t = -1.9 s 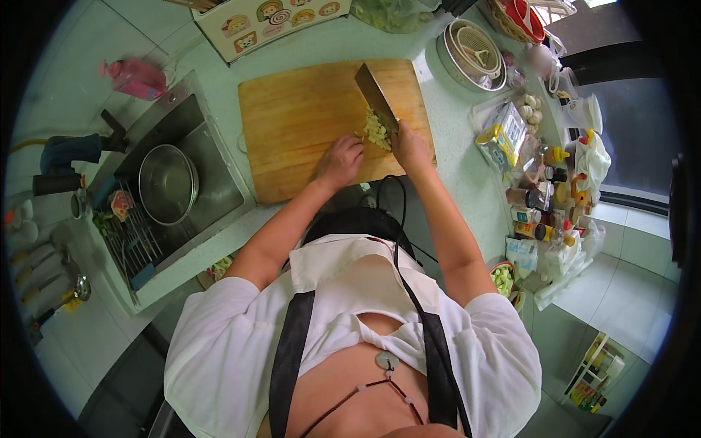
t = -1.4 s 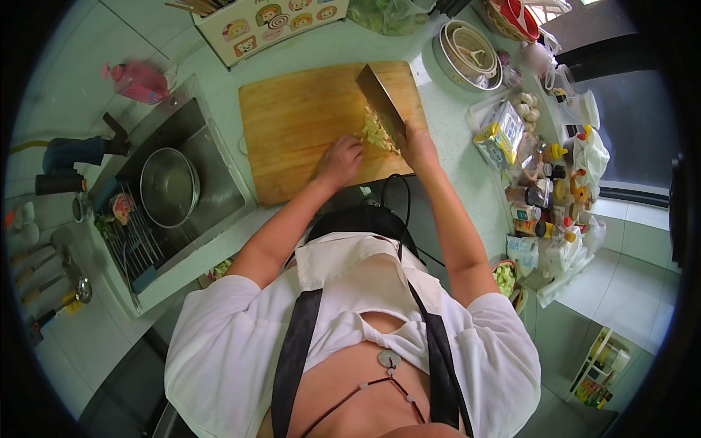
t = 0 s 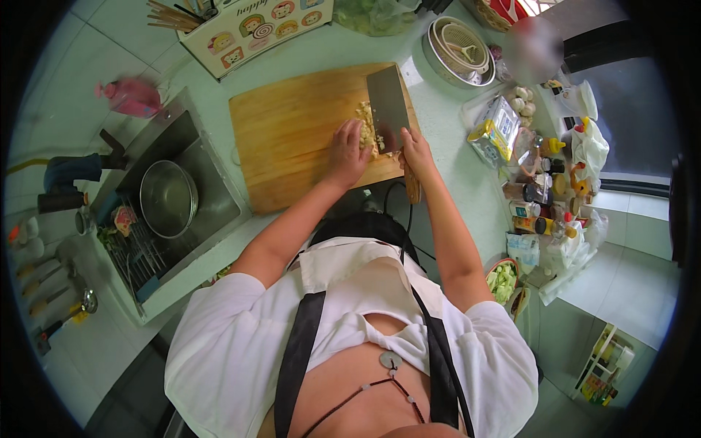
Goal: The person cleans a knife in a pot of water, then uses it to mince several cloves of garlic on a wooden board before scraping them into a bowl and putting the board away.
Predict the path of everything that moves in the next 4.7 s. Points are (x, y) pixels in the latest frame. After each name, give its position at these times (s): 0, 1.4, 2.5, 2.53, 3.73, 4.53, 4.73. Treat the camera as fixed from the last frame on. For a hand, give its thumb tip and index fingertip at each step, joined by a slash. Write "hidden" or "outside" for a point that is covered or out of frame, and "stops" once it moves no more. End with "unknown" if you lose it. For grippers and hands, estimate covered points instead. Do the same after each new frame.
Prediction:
steel cleaver with wooden handle: (391, 118) (406, 115) (424, 150) (426, 151) (400, 103) (407, 108) (407, 108)
left hand: (371, 146)/(363, 122) (347, 94)/(332, 78) (384, 119)/(383, 98) (382, 119)/(379, 98) (342, 120)/(342, 129) (353, 234)/(351, 240) (364, 298)/(360, 302)
right hand: (401, 129)/(399, 137) (432, 152)/(430, 140) (448, 175)/(445, 172) (450, 175)/(447, 173) (432, 144)/(433, 139) (405, 337)/(407, 332) (392, 369)/(391, 364)

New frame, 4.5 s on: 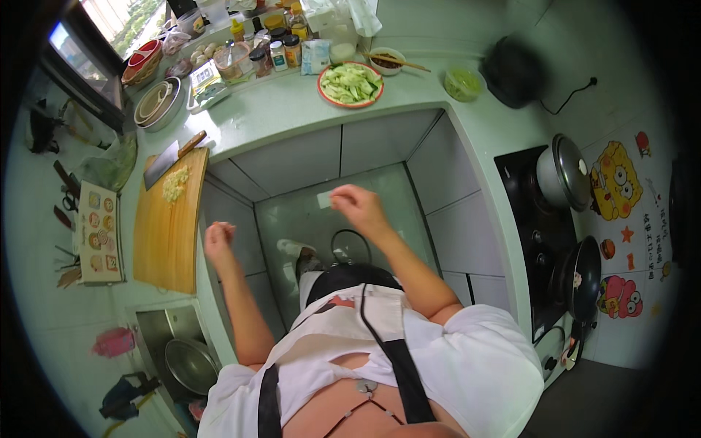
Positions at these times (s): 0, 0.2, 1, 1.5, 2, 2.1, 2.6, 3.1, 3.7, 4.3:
gray pull-out dish drawer: hidden hidden (471, 336) (471, 336) (471, 336) (477, 317) (483, 316) (487, 329) (456, 367) (471, 381)
left hand: (215, 224)/(223, 227) (275, 232)/(284, 237) (422, 280)/(423, 286) (456, 327)/(455, 332) (442, 339)/(443, 343) (436, 342)/(437, 347) (421, 357)/(424, 360) (417, 367)/(420, 370) (418, 370)/(420, 373) (426, 372)/(428, 375)
right hand: (336, 198)/(334, 195) (402, 224)/(397, 224) (493, 306)/(487, 302) (491, 337)/(491, 330) (497, 332)/(496, 327) (496, 330)/(497, 325) (494, 322)/(496, 316) (487, 330)/(485, 324) (452, 364)/(445, 357) (466, 362)/(461, 361)

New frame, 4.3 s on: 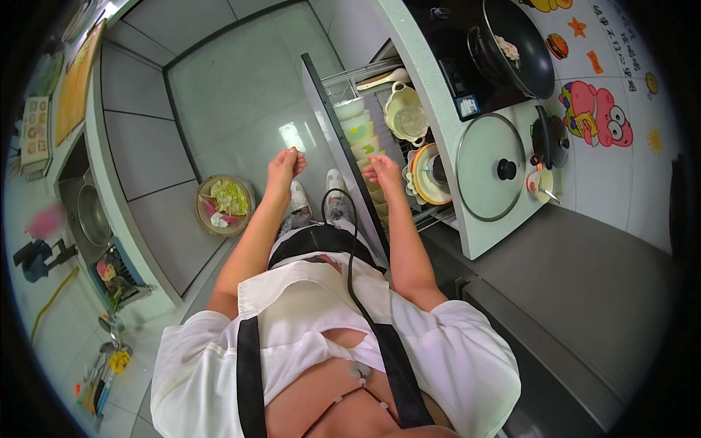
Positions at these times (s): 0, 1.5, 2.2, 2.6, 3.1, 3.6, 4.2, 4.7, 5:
small white bowl: (349, 108) (352, 109) (363, 94) (379, 89) (285, 45) outside outside outside outside
left hand: (293, 148)/(299, 156) (290, 141)/(297, 150) (301, 118)/(311, 125) (321, 87)/(330, 100) (230, 83)/(245, 87) (152, 38)/(162, 37) (109, 24)/(118, 20) (99, 43)/(106, 37) (84, 66)/(89, 61)
right hand: (372, 158)/(368, 159) (349, 118)/(354, 118) (365, 86)/(377, 90) (416, 86)/(409, 100) (317, 24)/(325, 40) outside outside outside outside

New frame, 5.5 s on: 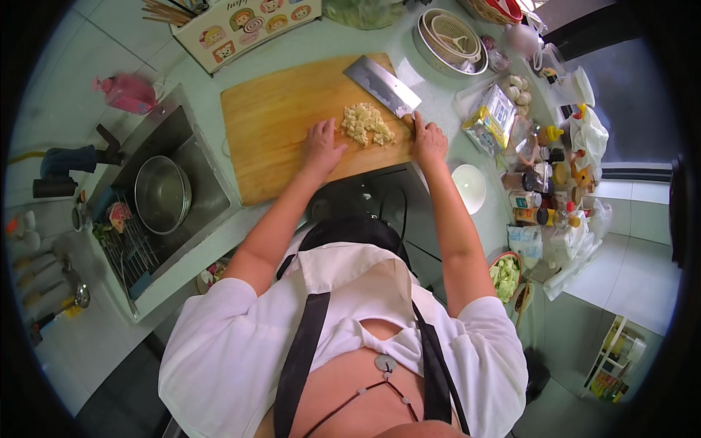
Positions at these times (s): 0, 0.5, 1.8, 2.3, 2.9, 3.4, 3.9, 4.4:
steel cleaver with wooden handle: (388, 91) (421, 125) (418, 127) (415, 137) (414, 149) (407, 151) (399, 147) (382, 136)
left hand: (344, 147)/(333, 119) (365, 146)/(352, 101) (376, 139)/(376, 124) (376, 147)/(381, 140) (379, 153)/(381, 144) (377, 157)/(381, 147) (355, 151)/(356, 142) (351, 145)/(353, 135)
right hand: (421, 139)/(420, 113) (418, 172)/(433, 152) (429, 155)/(432, 152) (432, 165)/(433, 159) (435, 174)/(436, 170) (429, 176)/(433, 172) (421, 172)/(427, 171) (406, 164)/(412, 161)

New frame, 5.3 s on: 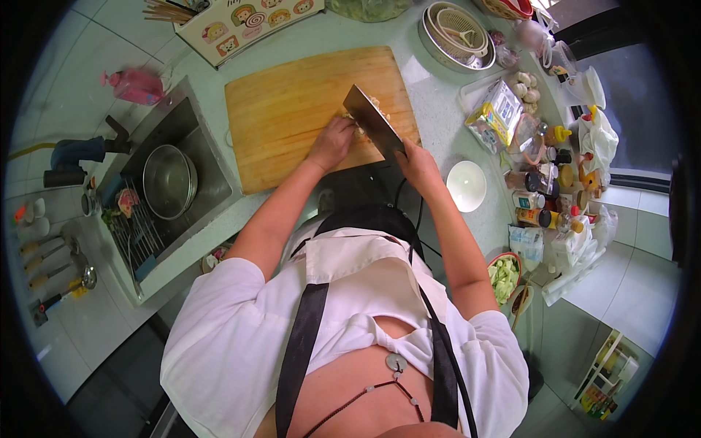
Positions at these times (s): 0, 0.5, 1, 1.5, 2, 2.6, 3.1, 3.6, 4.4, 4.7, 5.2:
steel cleaver with wooden handle: (377, 126) (366, 120) (399, 114) (395, 115) (394, 114) (390, 112) (357, 123) (346, 123) (366, 104) (367, 102) (358, 101)
left hand: (352, 135)/(355, 128) (351, 135)/(355, 128) (344, 139)/(346, 127) (343, 136)/(344, 124) (345, 138)/(346, 128) (344, 140)/(345, 132) (342, 146)/(343, 141) (346, 147)/(348, 141) (351, 132)/(350, 116) stops
right hand: (399, 154)/(405, 150) (385, 145)/(391, 141) (415, 141)/(419, 137) (415, 142)/(421, 140) (417, 141)/(420, 140) (409, 139)/(415, 137) (385, 151)/(390, 149) (373, 146)/(378, 144) (385, 133)/(393, 130) (387, 130)/(394, 127) (380, 129)/(384, 126)

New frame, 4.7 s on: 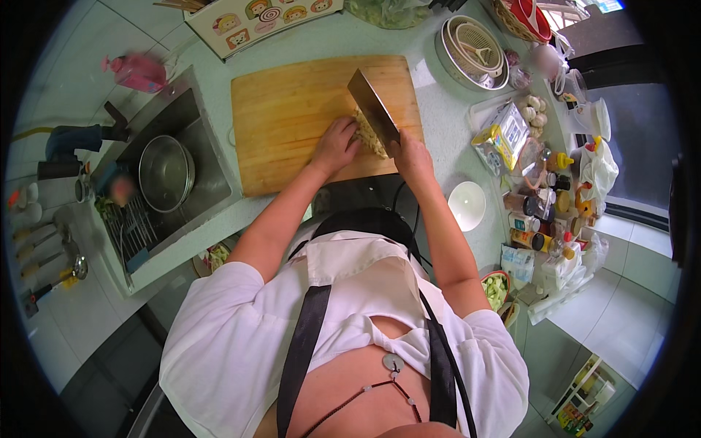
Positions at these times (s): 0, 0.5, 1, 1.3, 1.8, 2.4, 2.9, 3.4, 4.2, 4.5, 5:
steel cleaver with wooden handle: (377, 112) (367, 110) (373, 109) (373, 108) (371, 105) (387, 114) (402, 117) (408, 126) (404, 133) (396, 146) (403, 157)
pile of minced garlic: (369, 132) (369, 132) (369, 132) (369, 132) (369, 132) (369, 132) (353, 124) (378, 134) (369, 139) (371, 129) (374, 116)
left hand: (358, 141)/(357, 124) (358, 143)/(357, 128) (358, 142)/(356, 124) (358, 143)/(356, 125) (357, 141)/(356, 126) (368, 128)/(366, 113) (397, 135)/(385, 102) (374, 108)/(364, 86) (343, 87)/(326, 66) (403, 115)/(405, 89) (370, 108)/(368, 87)
right hand: (394, 143)/(401, 140) (387, 141)/(391, 138) (390, 140)/(398, 137) (390, 140)/(398, 138) (388, 138)/(395, 135) (403, 143)/(409, 140) (409, 141)/(408, 142) (415, 149)/(413, 149) (434, 161)/(438, 154) (424, 166)/(426, 163) (436, 187)/(442, 182)

